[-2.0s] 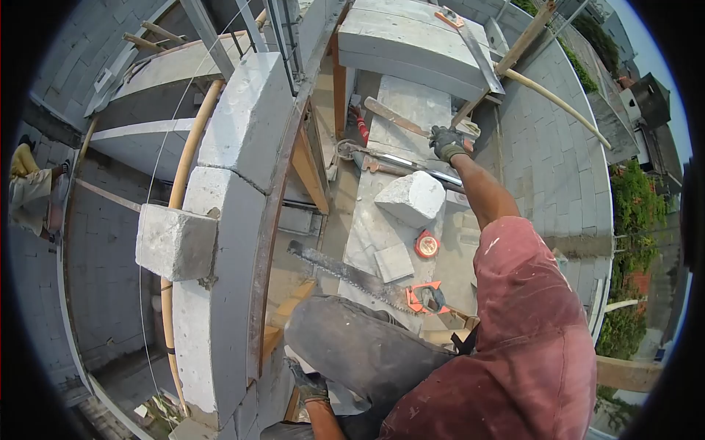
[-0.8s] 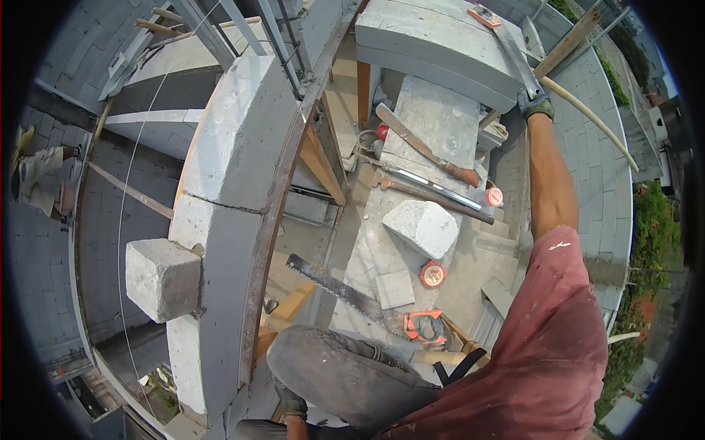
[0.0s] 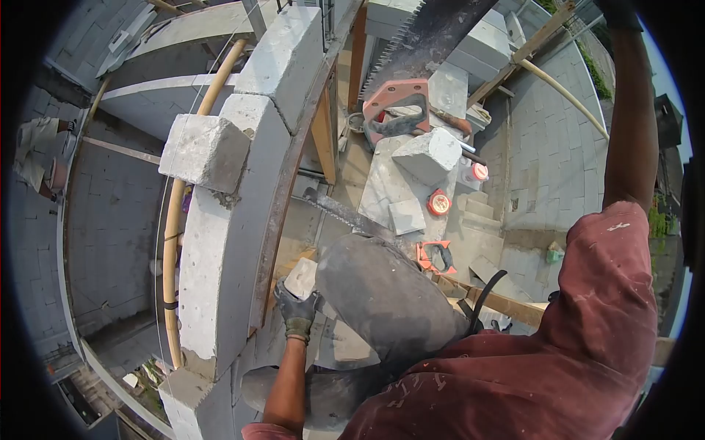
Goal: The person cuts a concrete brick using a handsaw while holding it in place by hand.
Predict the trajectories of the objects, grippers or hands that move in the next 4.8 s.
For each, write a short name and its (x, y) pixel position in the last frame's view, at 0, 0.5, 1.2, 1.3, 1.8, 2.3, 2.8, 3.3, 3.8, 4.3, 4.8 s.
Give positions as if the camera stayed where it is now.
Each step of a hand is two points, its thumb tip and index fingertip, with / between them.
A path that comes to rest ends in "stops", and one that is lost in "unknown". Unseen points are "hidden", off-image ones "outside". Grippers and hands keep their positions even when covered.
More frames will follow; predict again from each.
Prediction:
handsaw with orange handle: (424, 53) (404, 200) (407, 202) (407, 202) (408, 206) (409, 223) (382, 250) (381, 275) (381, 281) stops
small concrete brick: (302, 278) (321, 275) (345, 260) (353, 255) (355, 258) (359, 278) (359, 262) (360, 265) (355, 264) stops
left hand: (316, 288)/(289, 279) (325, 276)/(292, 266) (320, 264)/(320, 261) (332, 261)/(332, 257) (343, 270)/(339, 265) (361, 296)/(345, 258) (367, 281)/(343, 262) (366, 279)/(339, 262) (342, 261)/(342, 255) (340, 251)/(342, 249) (339, 250)/(342, 249)
right hand: outside (365, 139)/(357, 141) (447, 210)/(464, 193) (463, 225)/(484, 213) (457, 252)/(460, 249) (448, 265)/(450, 255) (425, 304)/(427, 296) (430, 322)/(435, 315) (430, 326)/(436, 319) (432, 320)/(435, 309) (432, 323)/(434, 313)

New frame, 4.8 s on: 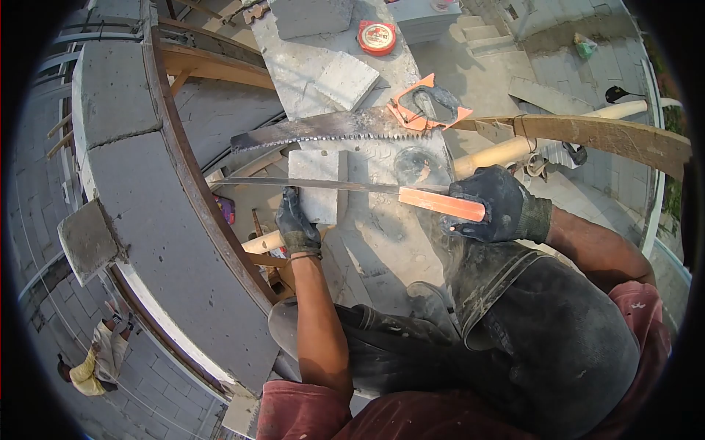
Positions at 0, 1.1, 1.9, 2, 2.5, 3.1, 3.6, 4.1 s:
small concrete brick: (317, 185) (321, 183) (322, 170) (320, 173) (324, 168) (326, 171) (321, 166) (321, 166)
left hand: (287, 187)/(298, 180) (277, 187)/(295, 186) (281, 176)/(298, 184) (281, 179)/(298, 189) (288, 179)/(291, 183) (290, 174)/(294, 182) stops
right hand: (453, 227)/(450, 206) (440, 231)/(444, 211) (441, 232)/(439, 215) (442, 234)/(440, 217) (441, 241)/(441, 220) (444, 227)/(438, 211) (437, 235)/(435, 225) (450, 231)/(457, 233)

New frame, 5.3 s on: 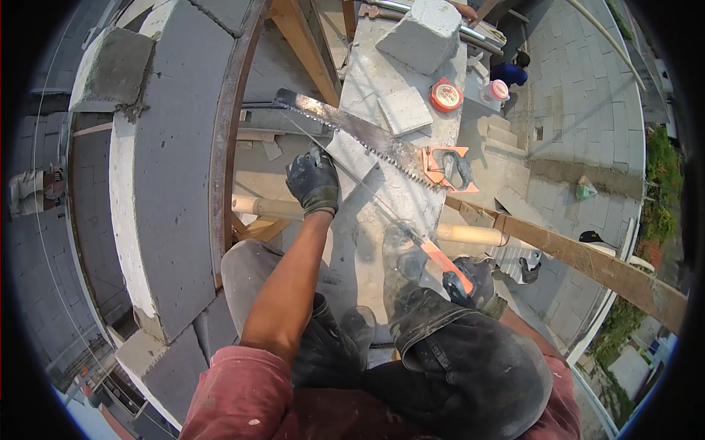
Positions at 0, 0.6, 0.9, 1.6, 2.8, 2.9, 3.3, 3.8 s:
handsaw with orange handle: (386, 209) (374, 197) (382, 203) (387, 208) (380, 199) stops
left hand: (317, 148)/(315, 161) (353, 203)/(306, 154) (352, 201)/(313, 157) (357, 199)/(315, 158) (352, 197)/(314, 156) stops
right hand: (447, 275)/(450, 278) (434, 266)/(438, 265) (442, 275)/(444, 274) (443, 283)/(447, 281) (434, 264)/(437, 263) (435, 267)/(440, 270) stops

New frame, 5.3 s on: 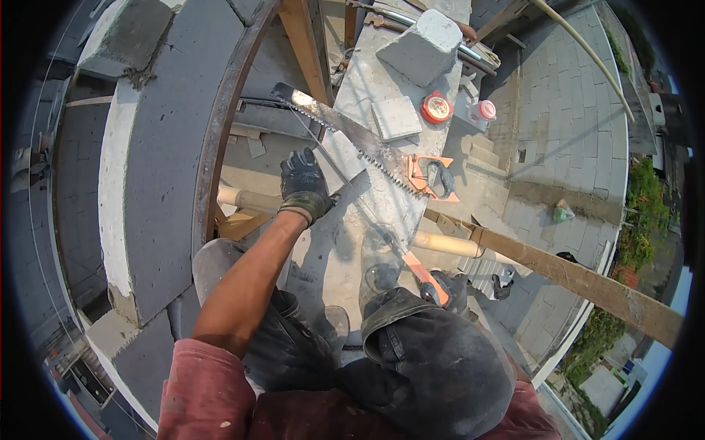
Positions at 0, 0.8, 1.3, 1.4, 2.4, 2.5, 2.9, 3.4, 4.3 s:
handsaw with orange handle: (374, 220) (374, 218) (381, 231) (377, 225) (360, 202) (354, 197) (345, 195) (344, 193) (353, 193)
small concrete brick: (339, 164) (340, 161) (341, 165) (341, 163) (343, 179) (343, 176) (342, 179) (335, 187) (341, 181)
left hand: (334, 198)/(306, 152) (331, 195)/(305, 152) (334, 200)/(306, 152) (334, 198)/(307, 151) (342, 204)/(313, 167) (342, 204)/(312, 167) (333, 204)/(310, 170) (313, 177)/(308, 173) (303, 162)/(307, 174)
right hand: (419, 290)/(424, 284) (420, 297)/(421, 292) (421, 307)/(423, 299) (417, 301)/(420, 293) (406, 271)/(407, 268) (411, 266)/(406, 262) (412, 272)/(412, 261) (406, 274)/(407, 253) (406, 268)/(407, 254)

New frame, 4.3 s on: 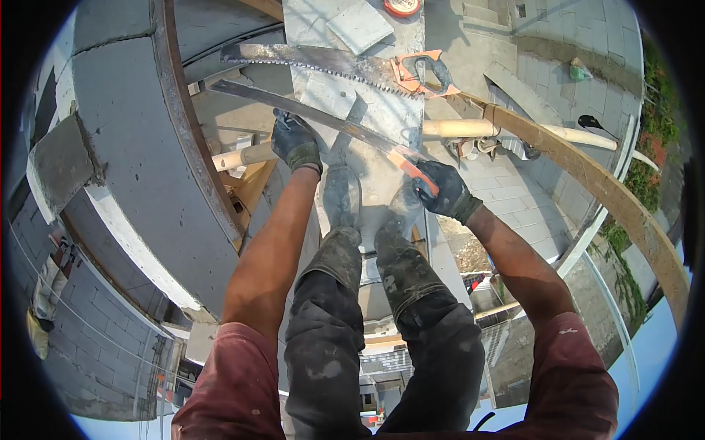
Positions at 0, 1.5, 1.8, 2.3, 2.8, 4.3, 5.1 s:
handsaw with orange handle: (342, 126) (390, 152) (384, 145) (371, 139) (377, 135) (372, 153) (346, 129)
left hand: (281, 115)/(291, 120) (338, 144)/(290, 115) (334, 140)/(290, 110) (337, 141)/(289, 112) (345, 141)/(308, 113) (335, 153)/(286, 123) (323, 133)/(311, 112)
right hand: (416, 185)/(414, 171) (442, 207)/(443, 199) (434, 189)/(438, 184) (425, 187)/(429, 184) (435, 193)/(436, 186) (419, 199)/(421, 186) (416, 190)/(417, 183)

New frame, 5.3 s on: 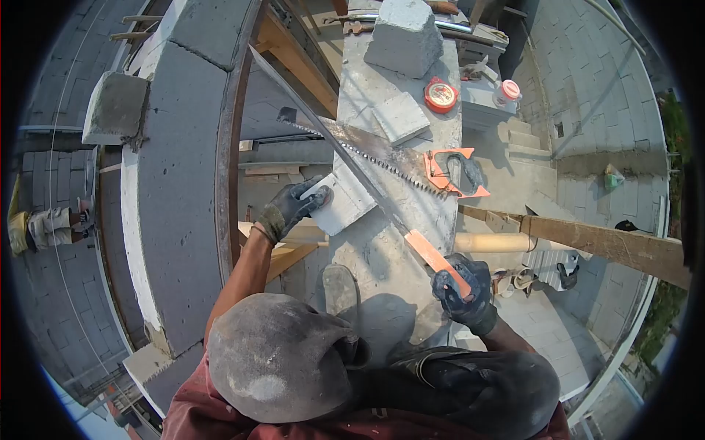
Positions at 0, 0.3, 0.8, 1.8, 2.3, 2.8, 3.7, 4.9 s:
handsaw with orange handle: (369, 187) (364, 217) (360, 225) (390, 242) (396, 241) (397, 243) (412, 261) (387, 235)
left hand: (326, 196)/(326, 190) (321, 199)/(320, 189) (296, 189)/(308, 182) (307, 183)/(319, 187) (310, 183)/(319, 186) (310, 184)/(322, 193) (307, 187)/(321, 191) (311, 214)/(287, 193)
right hand: (436, 282)/(435, 280) (423, 292)/(422, 289) (419, 299)/(421, 297) (444, 305)/(448, 298) (447, 310)/(456, 305) (459, 314)/(462, 306) (457, 319)/(463, 311) (426, 299)/(435, 288)

